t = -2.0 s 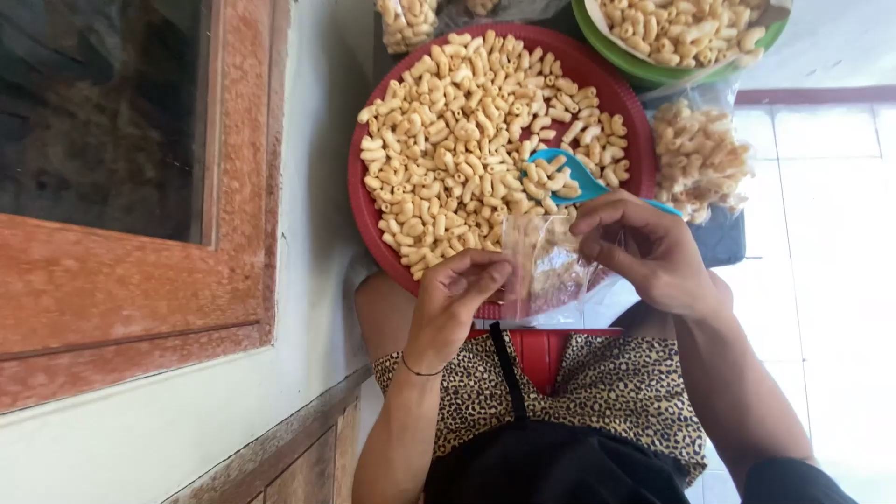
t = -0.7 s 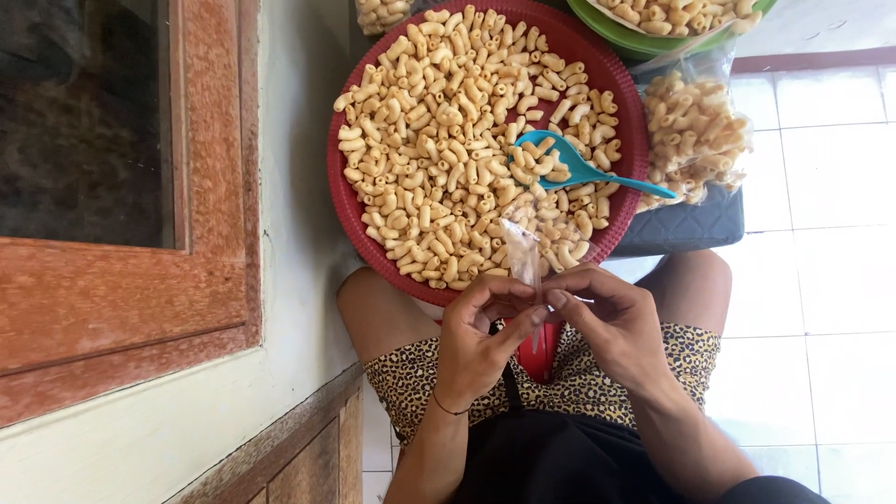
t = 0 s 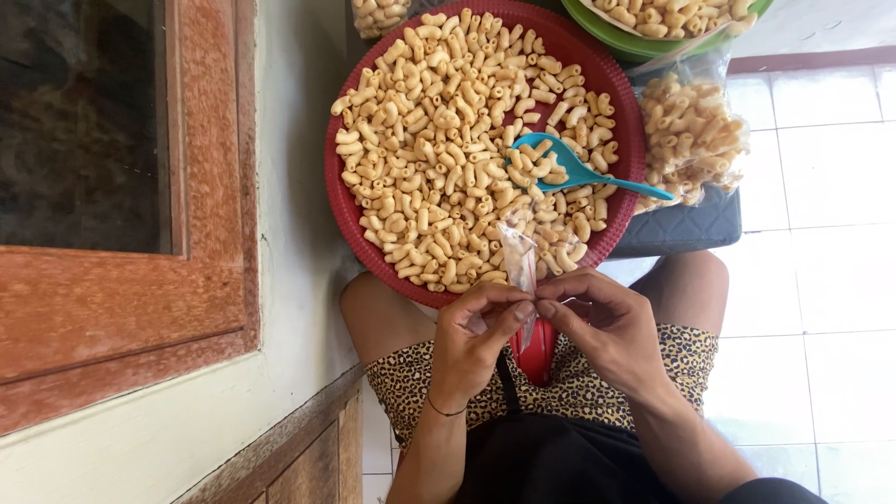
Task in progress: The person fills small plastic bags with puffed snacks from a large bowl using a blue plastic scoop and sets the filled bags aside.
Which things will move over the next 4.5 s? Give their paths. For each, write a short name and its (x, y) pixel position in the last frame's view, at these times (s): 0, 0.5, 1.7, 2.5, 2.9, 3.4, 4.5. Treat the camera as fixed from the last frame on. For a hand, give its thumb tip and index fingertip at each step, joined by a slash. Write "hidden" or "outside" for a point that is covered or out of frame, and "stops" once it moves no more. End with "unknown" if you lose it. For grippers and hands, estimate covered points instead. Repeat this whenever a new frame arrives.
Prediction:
small clear plastic zip bag: (522, 273) (527, 263) (563, 269) (569, 271) (580, 315) (556, 294) (451, 355)
left hand: (530, 306)/(529, 297) (540, 315)/(533, 304) (513, 322)/(503, 323) (564, 355)/(553, 357) (482, 319)/(468, 281) (468, 317)/(474, 308) (491, 372)/(460, 311)
right hand: (539, 308)/(538, 293) (542, 306)/(539, 297) (571, 293)/(582, 286) (565, 299)/(576, 252) (571, 372)/(574, 286) (596, 309)/(587, 277) (634, 213)/(637, 184)

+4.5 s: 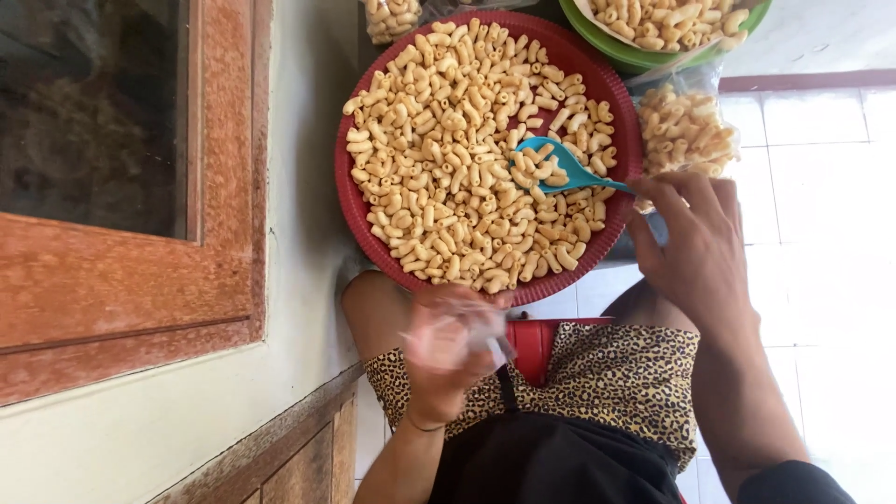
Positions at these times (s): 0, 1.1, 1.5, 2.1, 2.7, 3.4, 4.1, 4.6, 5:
small clear plastic zip bag: (456, 336) (490, 221) (496, 205) (504, 206) (442, 225) (456, 243) (473, 227) (493, 220) (503, 216)
blue plastic scoop: (561, 168) (569, 152) (574, 140) (535, 164) (591, 140) (575, 152) (577, 148) (563, 173) (534, 189)
left hand: (495, 353)/(467, 295) (539, 223)/(469, 185) (546, 222)/(472, 174) (556, 207)/(472, 161) (496, 216)/(394, 184) (511, 238)/(422, 208) (527, 224)/(447, 195) (539, 223)/(470, 176) (544, 218)/(464, 174)
right hand: (630, 212)/(633, 184) (604, 171)/(608, 169) (636, 161)/(638, 162) (600, 210)/(615, 187) (684, 187)/(685, 181) (612, 176)/(618, 168) (627, 170)/(626, 166) (647, 207)/(640, 190) (597, 232)/(610, 209)

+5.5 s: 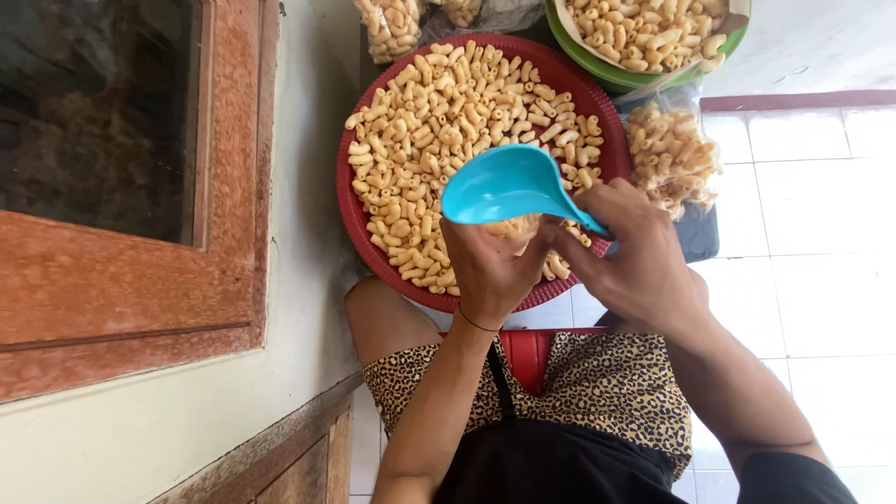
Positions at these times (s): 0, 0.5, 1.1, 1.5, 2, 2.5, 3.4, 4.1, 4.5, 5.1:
small clear plastic zip bag: (512, 228) (549, 207) (566, 227) (540, 202) (522, 207) (448, 250) (423, 294) (465, 258) (479, 238) (480, 237)
blue plastic scoop: (514, 188) (640, 106) (651, 109) (570, 124) (565, 119) (544, 115) (550, 179) (552, 181) (549, 178) (509, 211)
left hand: (554, 227)/(478, 189) (489, 217)/(501, 188) (519, 190)/(533, 175) (513, 197)/(527, 209) (493, 204)/(482, 168) (496, 249)/(407, 208) (488, 310)/(397, 240) (531, 286)/(444, 218) (538, 245)/(451, 196) (533, 241)/(434, 199)
right hand: (546, 230)/(564, 218) (606, 188)/(609, 170) (620, 201)/(614, 194) (585, 189)/(582, 182) (572, 188)/(577, 184) (592, 201)/(575, 179) (590, 202)/(586, 201) (604, 207)/(597, 203) (621, 207)/(607, 201) (577, 265)/(570, 246)

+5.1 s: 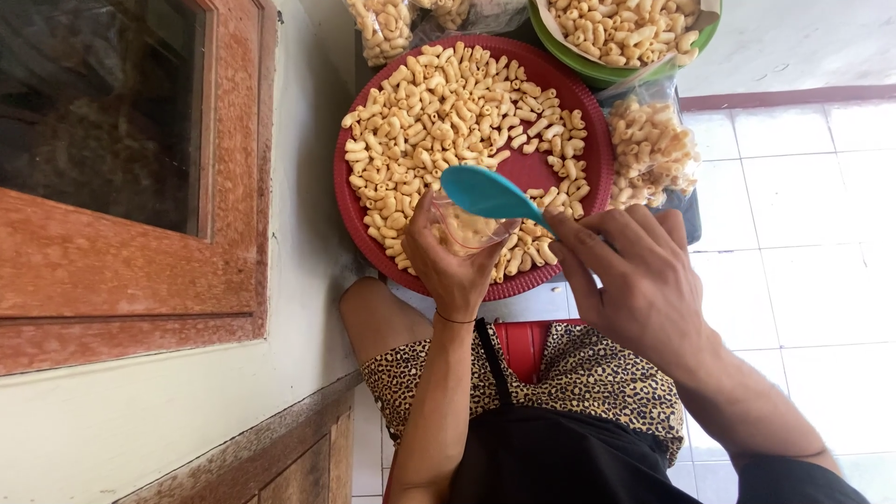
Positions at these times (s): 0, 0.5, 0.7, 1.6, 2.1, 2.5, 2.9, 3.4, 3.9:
small clear plastic zip bag: (470, 225) (393, 237) (385, 233) (421, 240) (461, 222) (465, 226) (467, 221) (463, 231) (439, 241)
blue plastic scoop: (494, 195) (569, 145) (580, 151) (558, 171) (539, 163) (493, 186) (484, 187) (484, 202) (582, 119)
left hand: (520, 228)/(426, 190) (428, 225)/(370, 201) (416, 218)/(351, 197) (478, 245)/(386, 205) (508, 222)/(431, 186) (505, 219)/(429, 186) (503, 214)/(426, 186) (501, 222)/(423, 191) (486, 231)/(403, 211)
right hand: (558, 243)/(551, 225) (634, 199)/(630, 174) (634, 192)/(631, 173) (602, 188)/(600, 187) (623, 185)/(609, 178) (555, 229)/(552, 207) (549, 241)/(547, 215) (549, 247)/(548, 229) (612, 155)/(614, 144)

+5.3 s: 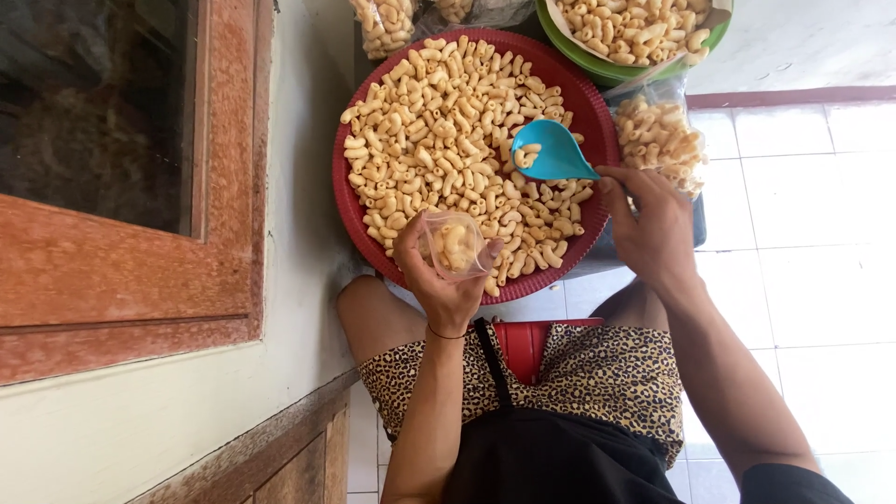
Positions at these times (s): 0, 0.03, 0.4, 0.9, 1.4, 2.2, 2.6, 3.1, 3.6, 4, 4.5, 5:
blue plastic scoop: (552, 153) (553, 153) (543, 173) (488, 221) (551, 168) (561, 162) (546, 165) (539, 165) (539, 158) (510, 194) (487, 216) (553, 157)
right hand: (602, 178)/(598, 170) (604, 178)/(599, 171) (626, 203)/(610, 193) (561, 276)/(557, 251) (625, 217)/(616, 201) (609, 183)/(608, 179) (590, 188)/(589, 181) (587, 187)/(585, 179) (601, 175)/(595, 168) (588, 240)/(586, 224) (552, 269)/(554, 249) (618, 206)/(615, 190)

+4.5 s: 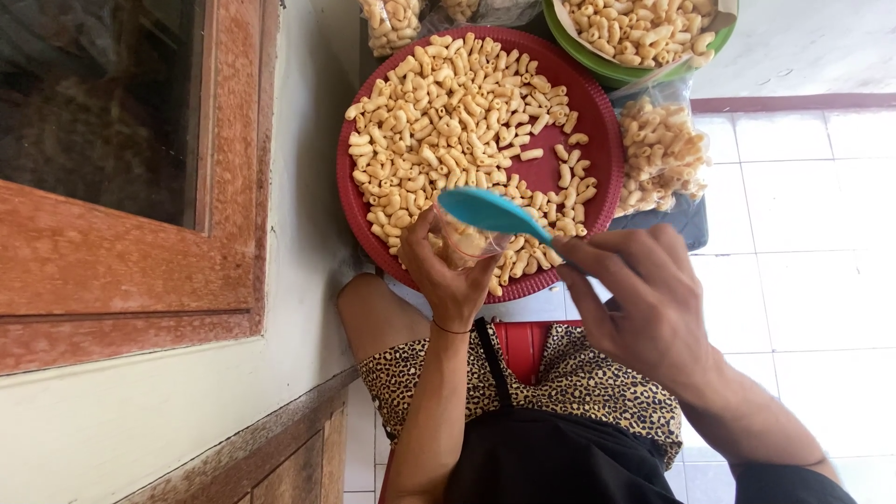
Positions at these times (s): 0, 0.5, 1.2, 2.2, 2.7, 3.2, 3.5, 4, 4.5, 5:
blue plastic scoop: (493, 213) (559, 155) (555, 179) (492, 206) (492, 218) (564, 163) (529, 176) (553, 169) (523, 188) (506, 204)
left hand: (505, 252)/(434, 208) (510, 242)/(434, 209) (511, 234)/(433, 207) (513, 251)/(439, 212) (512, 251)/(439, 212) (514, 240)/(435, 208) (510, 245)/(433, 210) stops
right hand: (557, 266)/(560, 246) (623, 204)/(620, 188) (607, 198)/(604, 193) (560, 252)/(560, 234) (559, 264)/(561, 245) (605, 192)/(606, 183) (568, 205)/(566, 194) (613, 189)/(607, 184) (602, 230)/(600, 216) (580, 253)/(579, 240)

